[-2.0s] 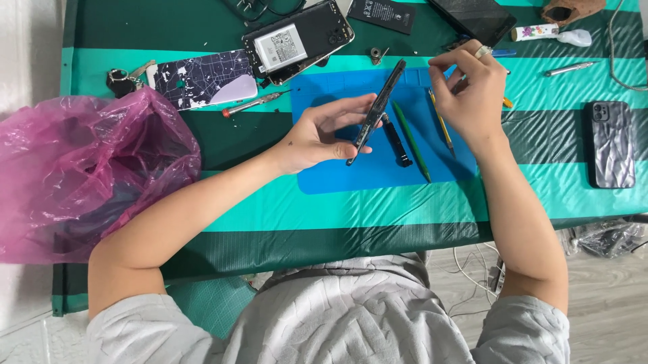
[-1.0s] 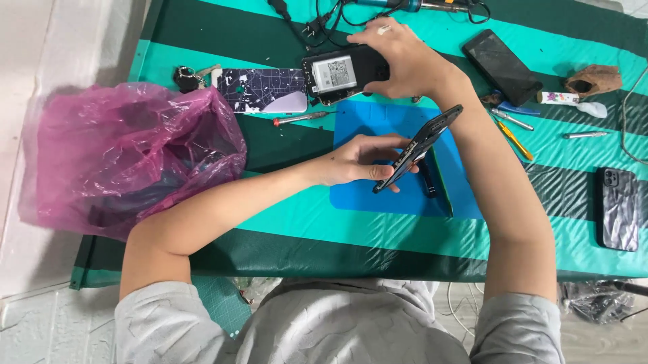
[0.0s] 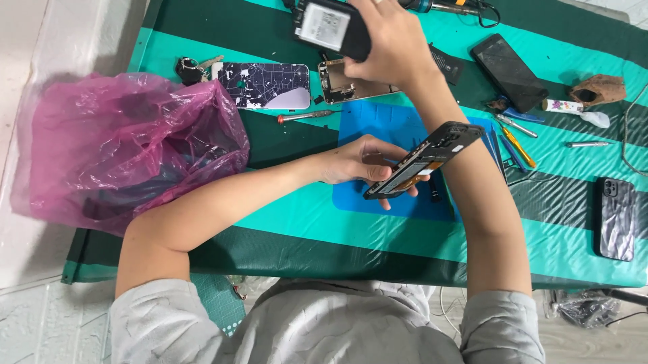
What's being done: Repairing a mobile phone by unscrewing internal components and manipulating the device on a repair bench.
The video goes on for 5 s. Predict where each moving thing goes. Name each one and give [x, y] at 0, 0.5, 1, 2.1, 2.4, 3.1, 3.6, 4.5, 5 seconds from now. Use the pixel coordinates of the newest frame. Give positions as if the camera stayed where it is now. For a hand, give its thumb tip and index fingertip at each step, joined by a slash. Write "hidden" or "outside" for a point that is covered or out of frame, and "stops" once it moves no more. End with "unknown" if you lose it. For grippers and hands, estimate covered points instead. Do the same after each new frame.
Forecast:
black smartphone: [425, 160] [425, 167] [425, 167] [422, 121] [401, 131] [401, 129] [418, 135] [422, 140] [426, 142]
dark phone back cover: [342, 28] [289, 21] [300, 15] [531, 110] [438, 138] [433, 136] [441, 144] hidden hidden
white phone battery: [324, 25] [294, 26] [294, 57] stops
left hand: [386, 175]/[426, 165] [386, 179]/[424, 181] [389, 178]/[421, 182] [399, 121]/[425, 131] [396, 121]/[418, 133] [394, 131]/[413, 125] [401, 147]/[425, 139] [397, 153]/[414, 136] [404, 168]/[422, 140]
right hand: [349, 53]/outside [315, 24]/[304, 15] [326, 25]/[310, 9] [504, 123]/[524, 131] [441, 149]/[433, 155] [398, 181]/[422, 128] [397, 192]/[445, 129] [383, 186]/[429, 131] [384, 181]/[426, 139]

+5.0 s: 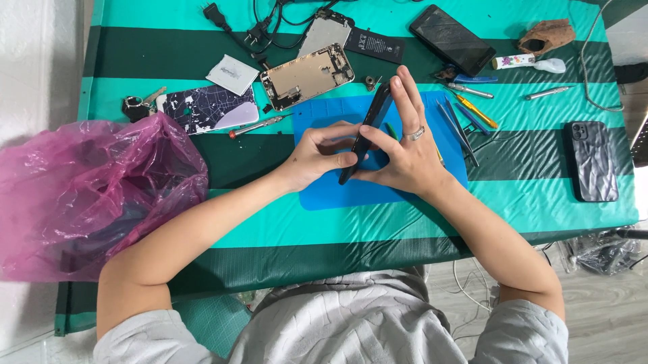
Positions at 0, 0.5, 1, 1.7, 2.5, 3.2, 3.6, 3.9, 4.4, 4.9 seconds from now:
black smartphone: [369, 129] [364, 118] [374, 117] [378, 124] [375, 137] [368, 144] [379, 134] [379, 139] [391, 117] [382, 114]
left hand: [354, 159]/[368, 128] [364, 151]/[351, 108] [351, 135]/[342, 99] [344, 135]/[355, 123] [348, 145]/[360, 134] [349, 149]/[362, 142] [348, 145]/[361, 134] [349, 146]/[364, 135] [349, 138]/[350, 133] [337, 124]/[345, 123]
right hand: [340, 175]/[360, 127] [390, 136]/[385, 102] [409, 106]/[398, 94] [423, 97]/[402, 90] [405, 139]/[398, 127] [391, 143]/[383, 138] [409, 138]/[402, 119] [414, 143]/[406, 131] [433, 96]/[425, 90] [419, 94]/[410, 89]

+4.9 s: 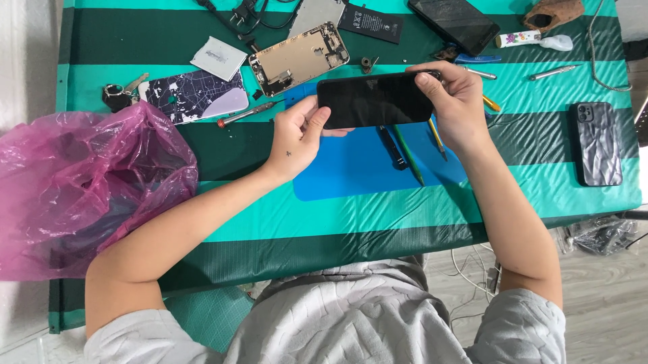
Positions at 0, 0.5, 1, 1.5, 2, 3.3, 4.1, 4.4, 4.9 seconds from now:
black smartphone: [378, 99] [373, 91] [373, 89] [373, 88] [367, 102] [357, 126] [363, 131] [364, 115] [367, 114]
left hand: [329, 111]/[338, 110] [320, 102]/[332, 86] [322, 102]/[332, 83] [329, 106]/[326, 75] [354, 130]/[359, 117] [350, 133]/[356, 125] [350, 133]/[354, 128] [342, 125]/[348, 116] [353, 128]/[355, 116]
right hand: [416, 75]/[407, 71] [401, 117]/[396, 98] [402, 115]/[402, 101] [406, 110]/[401, 97] [410, 108]/[390, 101] [361, 130]/[361, 128] [360, 134]/[362, 125] [383, 121]/[389, 110] [381, 123]/[382, 118]

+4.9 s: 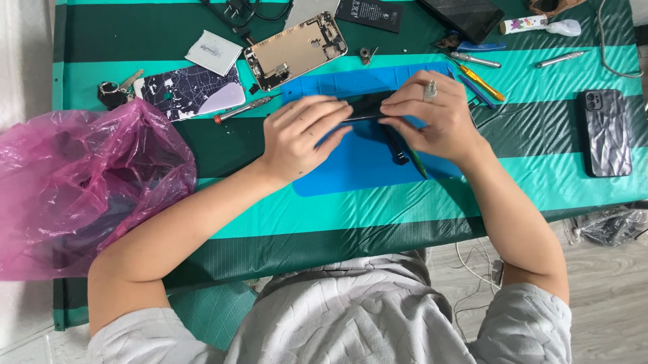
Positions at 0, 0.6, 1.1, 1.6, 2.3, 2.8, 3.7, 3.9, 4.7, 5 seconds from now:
black smartphone: [364, 107] [361, 114] [366, 116] [349, 126] [327, 118] [322, 122] [248, 37] [222, 40] [222, 47] [228, 46]
left hand: [350, 122]/[352, 109] [342, 123]/[343, 117] [338, 129]/[339, 113] [362, 165]/[355, 154] [294, 91]/[290, 96] [268, 75]/[302, 93] [197, 7]/[217, 6] [171, 7]/[192, 12] [190, 22]/[191, 28] [209, 24]/[201, 24]
right hand: [379, 116]/[380, 111] [380, 125]/[378, 119] [391, 128]/[393, 114] [366, 161]/[368, 156] [354, 136]/[358, 128] [344, 154]/[351, 141] [391, 96]/[390, 96] [393, 89]/[392, 85] [437, 55]/[448, 27] [442, 51]/[449, 29]

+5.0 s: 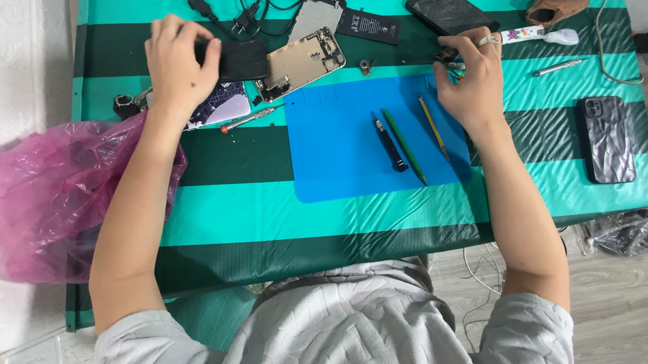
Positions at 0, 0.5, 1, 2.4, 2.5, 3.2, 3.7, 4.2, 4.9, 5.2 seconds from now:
black smartphone: [233, 61] [235, 65] [299, 103] [331, 149] [335, 154] [377, 110] [415, 80] [388, 105] [393, 93] [394, 92]
left hand: [215, 40]/[208, 40] [267, 87]/[234, 32] [343, 138]/[311, 68] [364, 174]/[375, 166] [364, 189]/[379, 179] [357, 152]/[334, 66] [345, 130]/[337, 91] [341, 136]/[347, 105] stops
right hand: [437, 61]/[442, 39] [430, 62]/[434, 42] [377, 115]/[371, 108] [392, 198]/[345, 156] [377, 217]/[347, 178] [377, 140]/[348, 101] [392, 111]/[382, 48] [360, 140]/[345, 111] [366, 131]/[354, 92] [367, 132]/[355, 94]

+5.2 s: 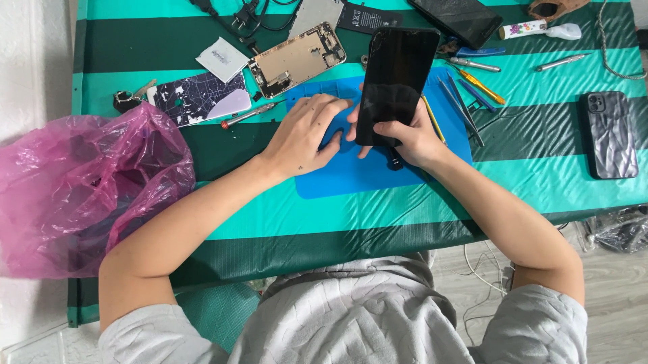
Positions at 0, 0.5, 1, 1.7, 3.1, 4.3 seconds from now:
black smartphone: [396, 87] [397, 89] [387, 89] [350, 109] [347, 127] [347, 128]
left hand: [339, 130]/[353, 103] [339, 130]/[351, 102] [342, 134]/[343, 90] [324, 117]/[306, 79] [325, 144]/[319, 133] [315, 147]/[324, 125]
right hand: [368, 128]/[357, 89] [387, 110]/[355, 89] [371, 126]/[356, 103] [383, 108]/[388, 73] [373, 147]/[376, 130] [377, 140]/[383, 119]

